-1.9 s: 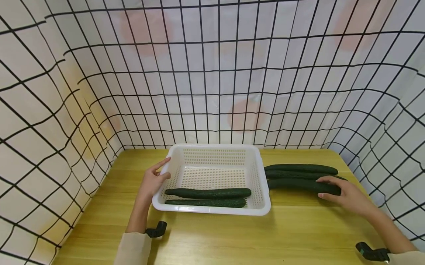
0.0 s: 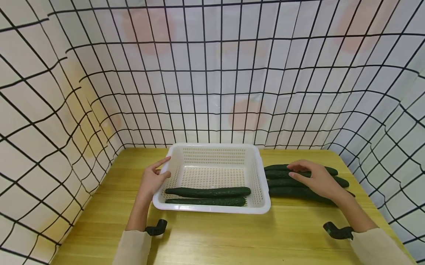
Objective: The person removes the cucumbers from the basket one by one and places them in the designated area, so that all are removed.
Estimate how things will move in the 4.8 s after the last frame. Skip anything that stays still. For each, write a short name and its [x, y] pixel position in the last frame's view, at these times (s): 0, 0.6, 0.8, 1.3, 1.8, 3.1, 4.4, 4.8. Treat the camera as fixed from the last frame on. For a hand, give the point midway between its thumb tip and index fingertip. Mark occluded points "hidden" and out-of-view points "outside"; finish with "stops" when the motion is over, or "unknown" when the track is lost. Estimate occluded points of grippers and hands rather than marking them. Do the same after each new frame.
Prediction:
dark green cucumber: [209, 193] [209, 193] [209, 193] [209, 193] [209, 193] [208, 191] [213, 179] [227, 169]
right hand: [290, 171] [262, 166] [252, 166] [230, 171] [218, 178] [219, 191] [220, 178] [232, 169]

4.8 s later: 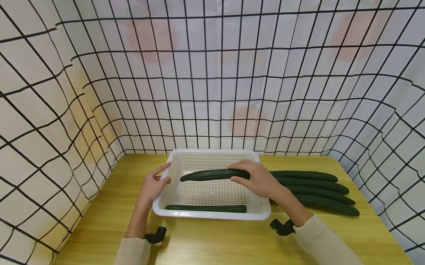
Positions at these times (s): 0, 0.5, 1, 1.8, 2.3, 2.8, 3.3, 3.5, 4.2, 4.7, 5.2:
dark green cucumber: [227, 174] [249, 175] [266, 179] [299, 184] [310, 190] [316, 201] [316, 211] stops
right hand: [232, 175] [253, 175] [272, 179] [308, 185] [322, 192] [318, 203] [317, 210] [314, 210] [306, 200] [283, 186] [255, 182]

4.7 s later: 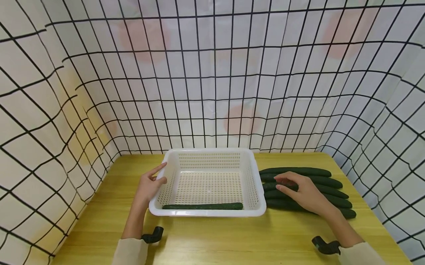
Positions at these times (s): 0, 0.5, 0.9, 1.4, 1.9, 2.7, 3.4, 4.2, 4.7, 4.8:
dark green cucumber: [203, 207] [203, 207] [203, 207] [203, 207] [203, 207] [203, 207] [207, 204] [211, 195] [218, 184] [222, 182]
right hand: [278, 182] [251, 179] [235, 181] [221, 183] [214, 190] [218, 205] [219, 204] [218, 194] [227, 183] [230, 182]

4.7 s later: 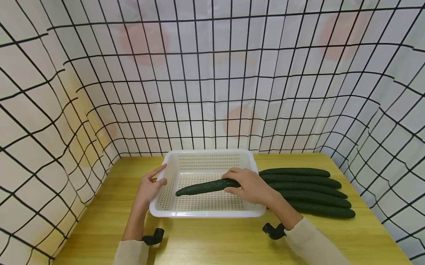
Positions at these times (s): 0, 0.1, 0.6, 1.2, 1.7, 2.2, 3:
dark green cucumber: [218, 185] [221, 183] [244, 183] [278, 185] [301, 192] [308, 209] [308, 214]
right hand: [226, 184] [229, 183] [252, 183] [286, 186] [309, 194] [317, 211] [312, 215]

